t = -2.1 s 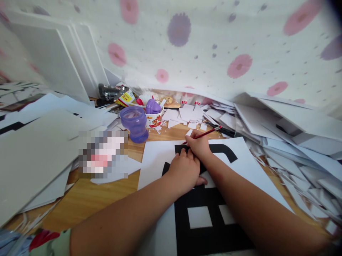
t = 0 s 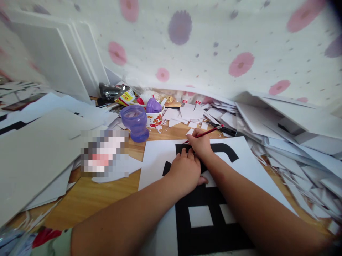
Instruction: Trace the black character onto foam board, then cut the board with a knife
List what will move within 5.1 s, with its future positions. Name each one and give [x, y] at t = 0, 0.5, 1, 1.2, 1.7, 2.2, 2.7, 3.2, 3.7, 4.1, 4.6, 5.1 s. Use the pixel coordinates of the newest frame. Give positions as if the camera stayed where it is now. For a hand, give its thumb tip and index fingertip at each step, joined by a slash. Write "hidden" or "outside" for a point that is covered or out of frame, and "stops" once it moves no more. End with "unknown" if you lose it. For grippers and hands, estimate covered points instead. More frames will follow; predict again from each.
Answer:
red pencil: [204, 134] [198, 136] [198, 137] [199, 137] [198, 138] [198, 139] [201, 145] [202, 149] [202, 150] stops
left hand: [207, 182]/[195, 155] [208, 180]/[196, 160] [209, 186]/[202, 170] [216, 201]/[210, 179] [218, 207]/[211, 178] [220, 207]/[211, 178] [222, 218]/[210, 180] [220, 220]/[215, 203] [221, 219]/[213, 201] [220, 220]/[213, 202] [222, 216]/[212, 201] [221, 215]/[213, 201]
right hand: [187, 136]/[192, 139] [179, 139]/[186, 141] [179, 139]/[186, 141] [179, 139]/[187, 141] [179, 140]/[187, 143] [179, 142]/[188, 145] [182, 146]/[190, 148] [182, 149]/[189, 154] [182, 152]/[189, 156] [182, 153]/[190, 157] stops

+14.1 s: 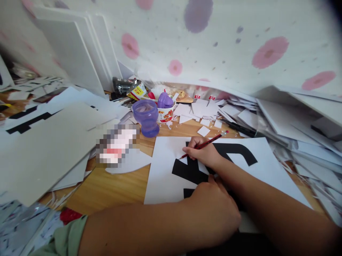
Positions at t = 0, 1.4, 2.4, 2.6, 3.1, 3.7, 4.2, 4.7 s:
red pencil: [204, 145] [203, 142] [205, 142] [205, 141] [203, 144] [204, 142] [207, 141] [199, 158]
left hand: [234, 224]/[224, 198] [234, 220]/[225, 197] [237, 223]/[224, 194] [238, 224]/[224, 194] [236, 222]/[225, 198] [238, 222]/[226, 195] [236, 226]/[225, 206] [240, 245]/[231, 220]
right hand: [181, 147]/[192, 150] [185, 149]/[194, 151] [187, 151]/[197, 151] [187, 150]/[197, 151] [185, 150]/[195, 152] [186, 151]/[196, 152] [186, 142]/[195, 146] [176, 164]/[188, 167]

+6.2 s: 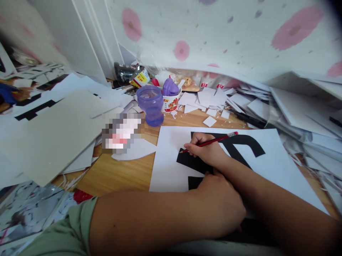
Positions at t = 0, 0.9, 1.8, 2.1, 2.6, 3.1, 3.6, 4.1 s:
left hand: [239, 230]/[232, 206] [237, 230]/[231, 204] [239, 230]/[232, 207] [240, 229]/[232, 203] [241, 230]/[230, 198] [236, 225]/[233, 207] [233, 225]/[235, 212] [235, 231]/[239, 213]
right hand: [184, 146]/[193, 149] [187, 141]/[196, 145] [183, 153]/[195, 155] [185, 152]/[198, 154] [187, 152]/[199, 154] [189, 154]/[202, 152] [190, 155]/[204, 152] [192, 155]/[206, 152]

